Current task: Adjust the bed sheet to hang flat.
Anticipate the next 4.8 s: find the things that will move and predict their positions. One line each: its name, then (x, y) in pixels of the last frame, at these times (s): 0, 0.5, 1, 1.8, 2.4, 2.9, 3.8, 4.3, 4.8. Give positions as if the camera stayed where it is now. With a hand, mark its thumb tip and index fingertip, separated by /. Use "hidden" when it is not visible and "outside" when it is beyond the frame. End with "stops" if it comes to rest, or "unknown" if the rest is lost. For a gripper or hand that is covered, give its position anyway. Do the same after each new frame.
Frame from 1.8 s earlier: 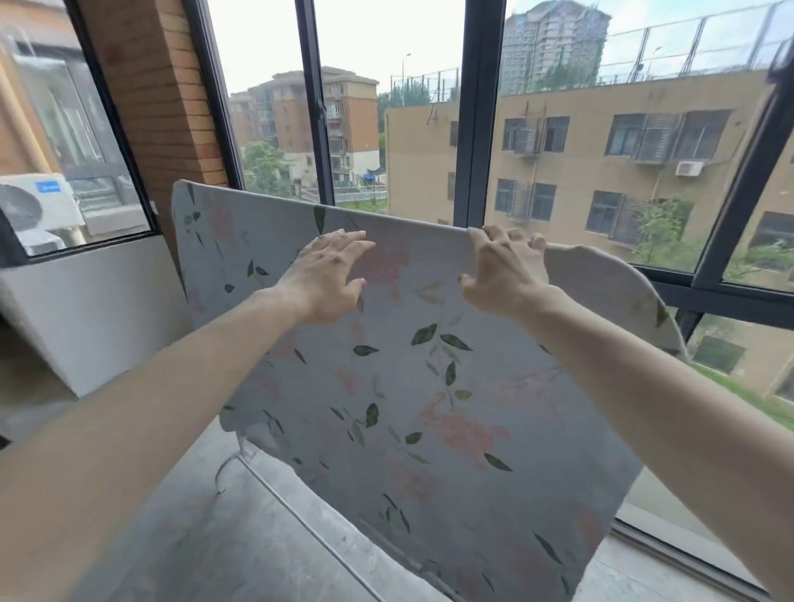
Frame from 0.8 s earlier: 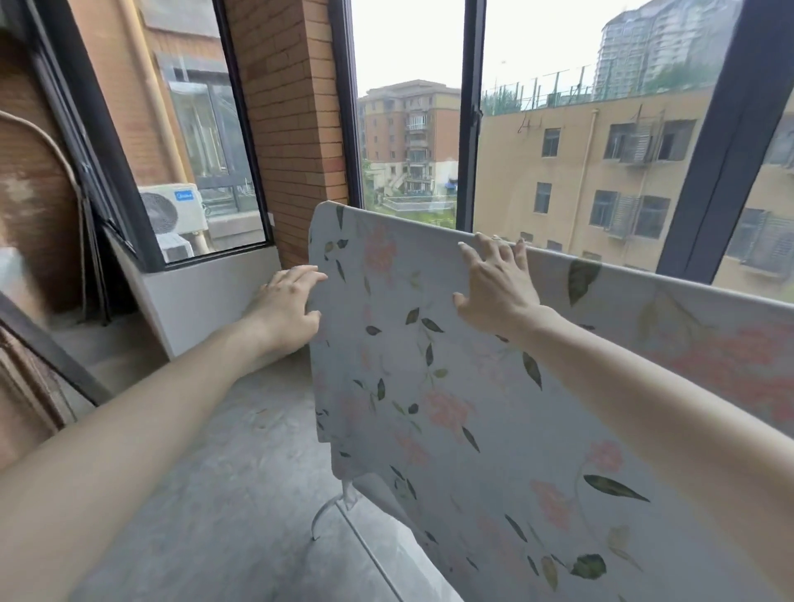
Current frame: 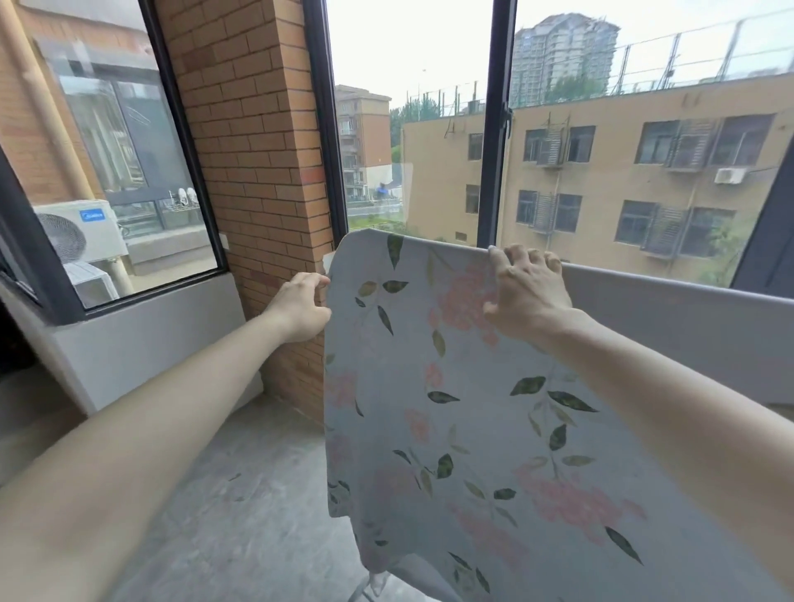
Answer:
floral bed sheet: (546, 434) (493, 384) (451, 371) (436, 385) (407, 391) (483, 404) (444, 480) (439, 490) (433, 500)
left hand: (324, 310)/(326, 282) (311, 266)/(318, 247) (338, 258)/(342, 266) (346, 262)/(354, 265) (327, 293)/(331, 280) (331, 517)/(325, 515) (378, 546)/(375, 551) (377, 544)/(374, 551) (377, 557)/(374, 565)
right hand: (488, 303)/(493, 250) (437, 262)/(441, 248) (426, 249)/(448, 257) (425, 248)/(452, 262) (413, 290)/(422, 272) (401, 557)/(413, 552) (437, 576)/(443, 594) (439, 562)/(440, 567) (431, 592)/(432, 601)

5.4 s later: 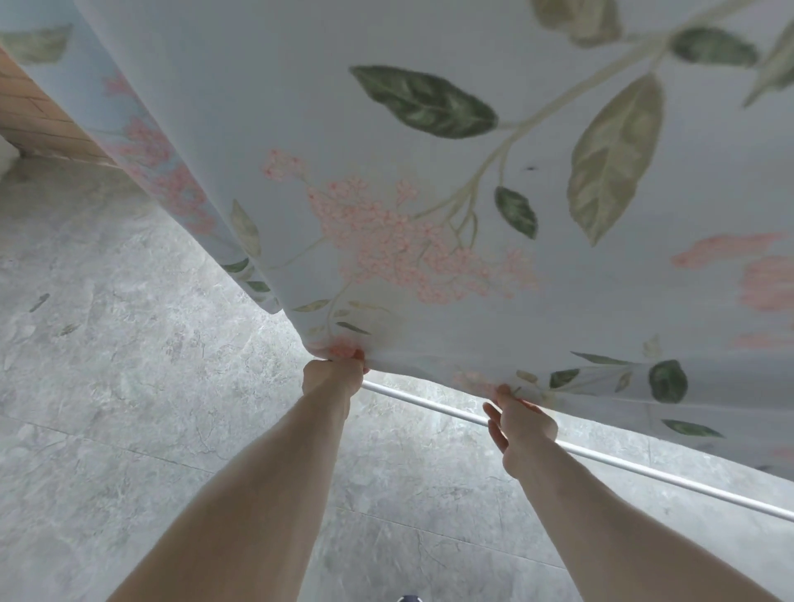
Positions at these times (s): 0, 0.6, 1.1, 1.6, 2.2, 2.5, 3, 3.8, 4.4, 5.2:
floral bed sheet: (471, 205) (561, 190) (561, 190) (561, 190) (561, 190) outside outside outside outside outside
left hand: (365, 355)/(358, 371) (454, 450)/(432, 399) (792, 559)/(708, 487) outside outside outside outside outside outside outside
right hand: (497, 389)/(505, 398) (627, 514)/(650, 464) outside outside outside outside outside outside outside outside

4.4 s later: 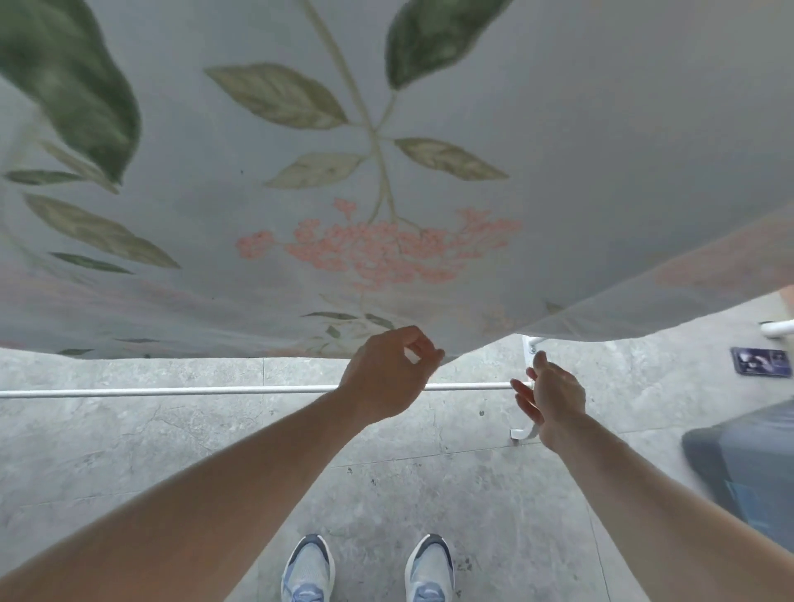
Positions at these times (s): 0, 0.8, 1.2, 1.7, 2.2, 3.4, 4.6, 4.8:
floral bed sheet: (385, 174) (496, 166) (539, 175) (506, 166) hidden hidden hidden hidden
left hand: (439, 348)/(432, 354) (456, 334)/(462, 299) (459, 329)/(463, 283) (443, 352)/(444, 304) (413, 485)/(401, 390) unknown
right hand: (536, 353)/(535, 361) (593, 319)/(607, 327) (620, 350)/(617, 354) (581, 366)/(603, 376) (581, 413)/(592, 345) unknown

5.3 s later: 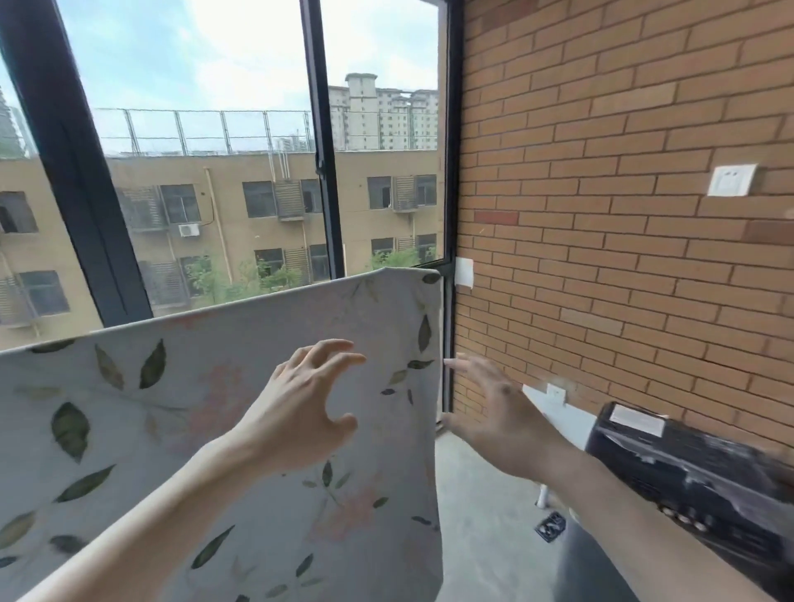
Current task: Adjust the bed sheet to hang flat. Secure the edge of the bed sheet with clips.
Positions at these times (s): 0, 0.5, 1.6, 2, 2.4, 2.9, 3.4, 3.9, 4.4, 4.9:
left hand: (347, 413)/(361, 350) (580, 438)/(592, 390) (694, 534)/(718, 529) (770, 591)/(788, 591) outside outside outside outside outside (731, 569)/(713, 581)
right hand: (436, 410)/(437, 356) (658, 471)/(656, 427) outside outside outside outside outside outside outside outside

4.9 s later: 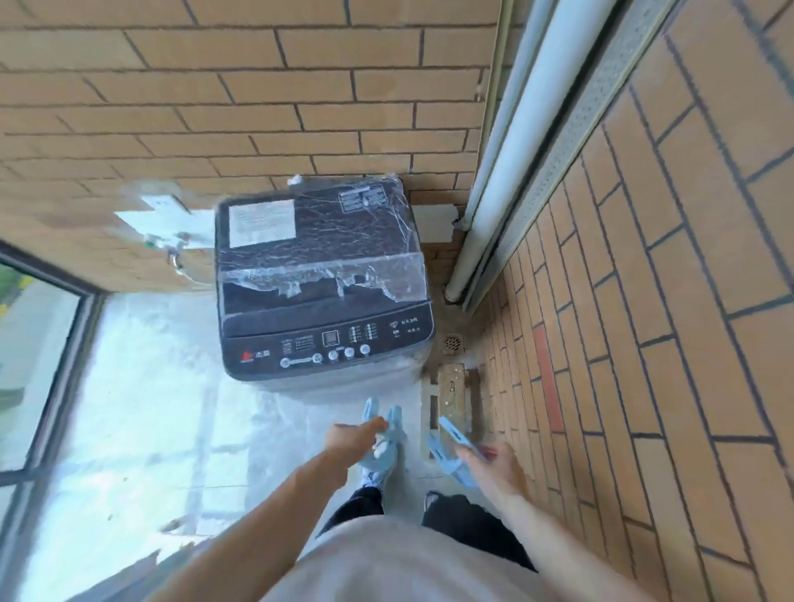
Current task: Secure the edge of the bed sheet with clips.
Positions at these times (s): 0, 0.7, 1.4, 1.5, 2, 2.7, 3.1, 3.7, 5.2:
large light blue clip: (455, 452) (412, 486) outside outside outside hidden hidden hidden hidden
large light blue clip: (381, 436) (357, 568) outside outside hidden hidden hidden hidden hidden
left hand: (383, 423)/(374, 441) outside/(365, 588) outside outside unknown
right hand: (453, 448)/(472, 451) (424, 517)/(433, 499) outside outside unknown

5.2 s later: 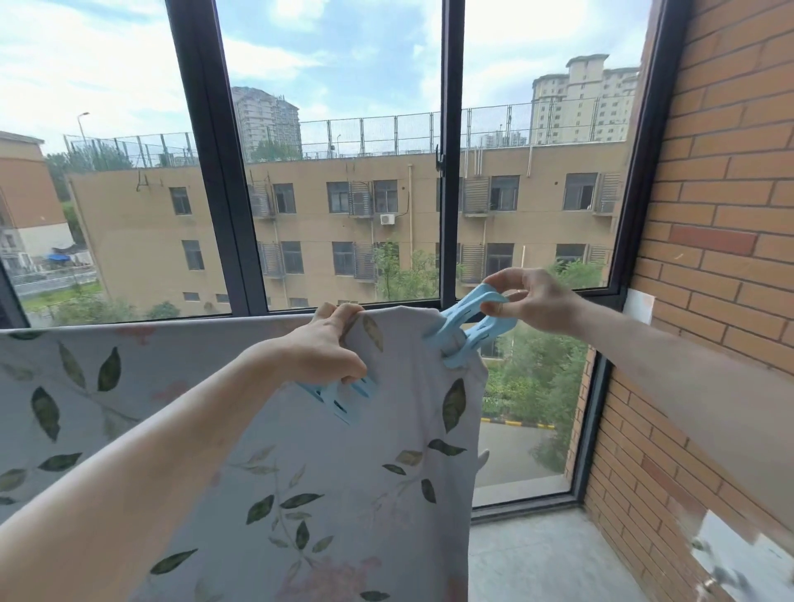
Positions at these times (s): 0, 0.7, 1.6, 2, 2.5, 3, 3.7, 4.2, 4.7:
floral bed sheet: (261, 465) (254, 467) (210, 473) (210, 473) (210, 473) (210, 473) (210, 473) (210, 473) outside
large light blue clip: (471, 325) (488, 325) (488, 325) (488, 325) hidden hidden hidden hidden hidden
large light blue clip: (340, 392) (338, 390) (277, 421) (65, 468) outside outside outside outside outside
left hand: (350, 374)/(366, 312) (351, 377)/(366, 314) (264, 411)/(266, 343) (38, 476)/(32, 391) outside outside outside outside outside
right hand: (479, 305)/(480, 290) (423, 325)/(436, 332) (381, 375)/(369, 332) (171, 433)/(175, 389) outside outside outside outside outside

